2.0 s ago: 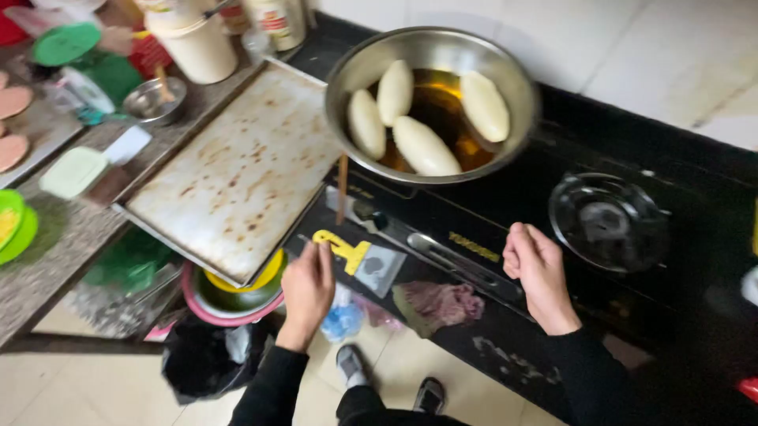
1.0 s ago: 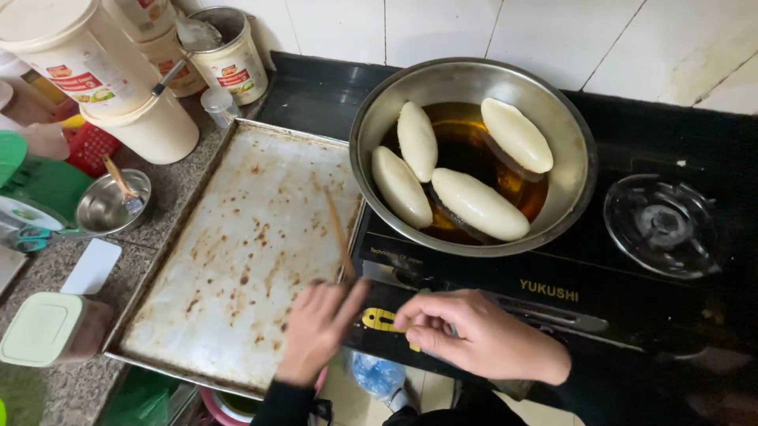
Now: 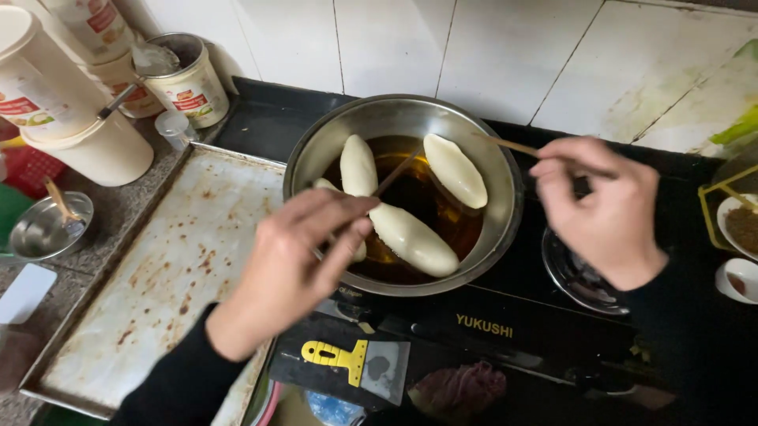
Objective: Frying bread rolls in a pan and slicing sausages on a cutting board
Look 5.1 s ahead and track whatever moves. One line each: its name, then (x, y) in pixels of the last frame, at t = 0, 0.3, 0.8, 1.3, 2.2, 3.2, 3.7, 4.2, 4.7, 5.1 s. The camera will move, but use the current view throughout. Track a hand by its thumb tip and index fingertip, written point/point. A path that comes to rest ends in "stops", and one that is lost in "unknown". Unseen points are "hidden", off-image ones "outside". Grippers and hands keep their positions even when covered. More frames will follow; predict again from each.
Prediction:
wooden chopstick: (379, 192) (367, 177) (379, 176) (378, 170) (377, 163) (386, 156) (403, 145) (376, 137) (386, 95) (403, 89)
wooden chopstick: (545, 155) (540, 160) (518, 170) (490, 173) (501, 164) (491, 189) (476, 181) (459, 166) (455, 153) (458, 152)
oval bread roll: (455, 170) (455, 170) (455, 170) (436, 175) (433, 175) (424, 176) (423, 167) (419, 156) (421, 145) (424, 144)
left hand: (366, 225)/(376, 209) (370, 186)/(377, 176) (389, 181)/(396, 171) (384, 173)/(390, 166) (376, 169)/(387, 163) (399, 159)/(410, 152) (392, 149)/(406, 140) (365, 142)/(375, 136) (387, 82)/(385, 90) (411, 63)/(391, 81)
right hand: (550, 158)/(542, 158) (551, 155)/(542, 150) (528, 170)/(520, 167) (504, 171)/(496, 171) (514, 162)/(504, 159) (499, 184)/(488, 183) (489, 180)/(478, 178) (471, 162)/(461, 164) (463, 153)/(459, 152) (466, 153)/(462, 151)

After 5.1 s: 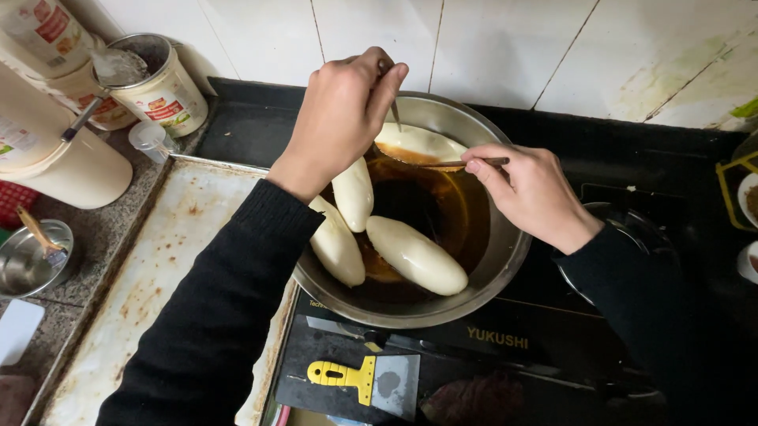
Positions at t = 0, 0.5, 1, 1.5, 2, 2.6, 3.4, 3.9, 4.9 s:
wooden chopstick: (392, 99) (394, 102) (417, 100) hidden hidden hidden hidden hidden (439, 105)
wooden chopstick: (459, 163) (457, 164) (460, 166) (464, 167) (464, 165) (464, 167) (460, 169) (461, 168) (475, 162)
oval bread roll: (420, 147) (422, 143) (430, 143) (446, 148) (444, 146) (445, 146) (438, 145) (436, 144) (433, 151)
left hand: (400, 70)/(378, 91) (403, 70)/(380, 95) (434, 52)/(420, 93) (480, 81)/(450, 103) (478, 70)/(451, 106) (456, 101)/(435, 114) (454, 84)/(432, 104) (433, 84)/(413, 94) (457, 85)/(429, 107)
right hand: (470, 165)/(464, 162) (468, 167)/(462, 162) (473, 170)/(465, 163) (475, 171)/(467, 165) (476, 172)/(468, 164) (475, 174)/(468, 166) (475, 177)/(467, 170) (477, 175)/(469, 168) (487, 169)/(479, 161)

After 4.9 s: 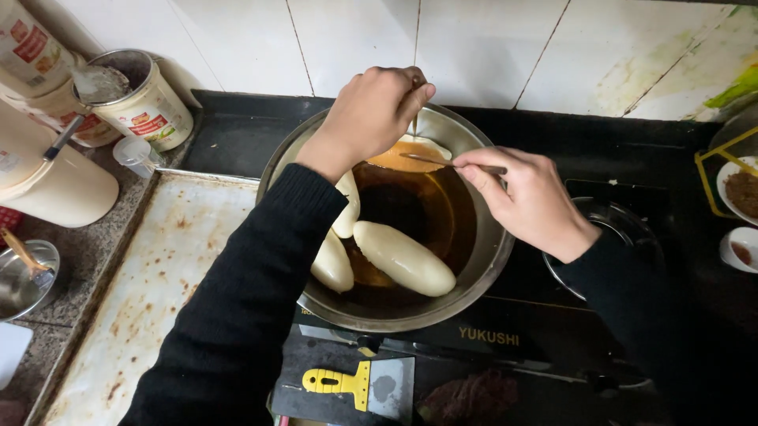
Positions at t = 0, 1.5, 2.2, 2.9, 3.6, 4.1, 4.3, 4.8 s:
wooden chopstick: (416, 109) (264, 202) (285, 201) (268, 250) (335, 255) (244, 248) (239, 261) (246, 267)
wooden chopstick: (452, 163) (405, 183) (414, 243) (447, 211) (473, 228) (427, 204) (377, 212) (366, 224)
oval bread roll: (407, 155) (385, 218) stops
oval bread roll: (330, 259) (330, 259) (330, 259) (330, 259) (330, 259) (330, 259) (330, 259) (300, 254)
left hand: (432, 89)/(406, 112) (273, 194)/(275, 192) (295, 203)/(297, 198) (256, 250)/(271, 258) (330, 252)/(337, 249) (232, 245)/(242, 246) (239, 256)/(248, 258) (245, 263)/(251, 264)
right hand: (465, 170)/(457, 163) (419, 182)/(406, 180) (434, 254)/(420, 243) (461, 212)/(452, 201) (479, 216)/(479, 218) (440, 200)/(430, 192) (385, 218)/(379, 208) (372, 221)/(367, 216)

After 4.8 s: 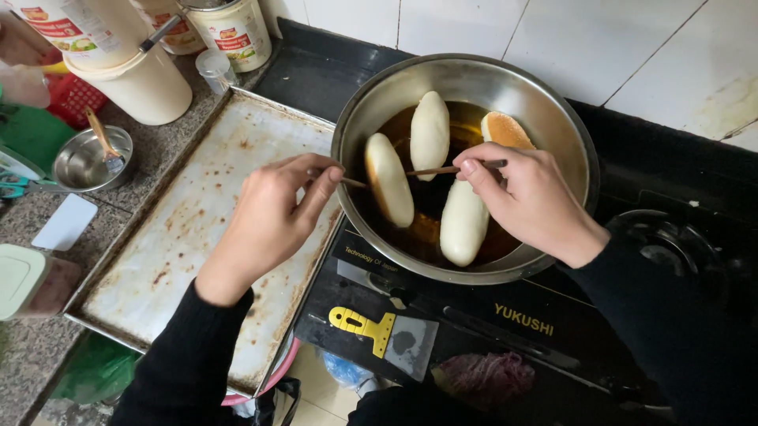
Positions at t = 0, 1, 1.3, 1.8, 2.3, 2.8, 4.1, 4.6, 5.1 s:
wooden chopstick: (336, 179) (335, 175) (331, 177) (380, 136) (404, 155) (405, 161) hidden (406, 113) (381, 116)
oval bread roll: (388, 180) (386, 183) (387, 179) (384, 176) (402, 182) (402, 183) (401, 170) stops
left hand: (340, 173)/(338, 179) (332, 174)/(331, 178) (332, 174)/(329, 180) (394, 81)/(358, 105) (448, 85)/(413, 100) (455, 91)/(418, 104) unknown
right hand: (465, 166)/(457, 163) (462, 163)/(456, 162) (450, 166)/(442, 167) (459, 163)/(451, 164) (460, 165)/(449, 164) (459, 165)/(449, 166) (462, 170)/(452, 169) (461, 173)/(452, 171) (462, 165)/(453, 166)

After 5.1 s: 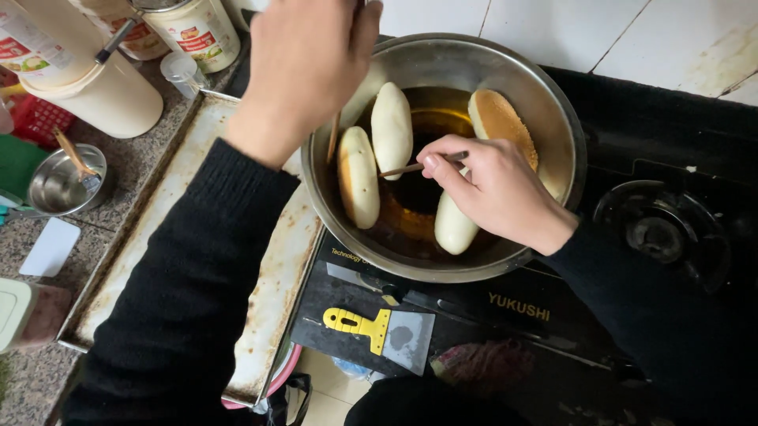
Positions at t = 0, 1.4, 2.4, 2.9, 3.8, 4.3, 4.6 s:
wooden chopstick: (339, 114) (354, 131) (352, 121) (355, 92) (376, 111) (374, 101) (372, 126)
wooden chopstick: (423, 166) (429, 171) (440, 168) (540, 82) (475, 125) (488, 124) (490, 119)
oval bread roll: (358, 178) (364, 192) (371, 197) (363, 192) stops
oval bread roll: (391, 130) (391, 130) (391, 130) (391, 130) (402, 132) stops
left hand: (373, 18)/(351, 27) (374, 50)/(355, 68) (374, 42)/(353, 59) (365, 41)/(337, 68) (379, 89)/(380, 93) (374, 82)/(357, 105) (377, 105)/(358, 127)
right hand: (427, 160)/(420, 161) (429, 155)/(430, 171) (444, 152)/(441, 164) (537, 67)/(518, 83) (485, 111)/(476, 129) (501, 110)/(487, 123) (499, 106)/(485, 118)

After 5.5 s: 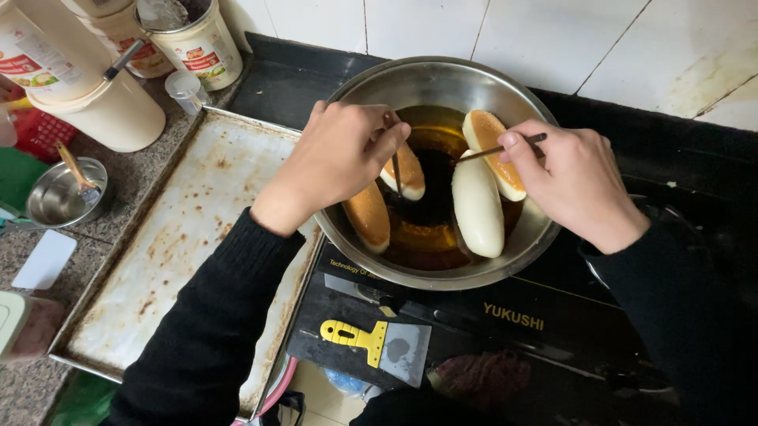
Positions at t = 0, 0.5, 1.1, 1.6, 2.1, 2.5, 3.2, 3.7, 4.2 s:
wooden chopstick: (394, 162) (377, 145) (383, 113) (378, 77) (390, 64) (397, 66) hidden hidden hidden
wooden chopstick: (497, 149) (490, 148) (476, 133) (471, 114) stops
oval bread roll: (402, 162) (408, 155) (413, 128) (408, 112) (410, 109) (413, 108) (418, 108) (427, 108) (434, 107)
left hand: (406, 129)/(389, 149) (383, 115)/(376, 136) (380, 105)/(377, 103) (380, 54)/(368, 71) (401, 23)/(378, 45) (413, 18)/(388, 41) (420, 46)/(399, 61) (482, 13)/(454, 29) (490, 21)/(466, 29)
right hand: (508, 138)/(503, 144) (501, 137)/(495, 143) (492, 124)/(477, 132) (487, 104)/(473, 109) (483, 106)/(470, 110) (482, 106)/(469, 110) (480, 110)/(469, 110) stops

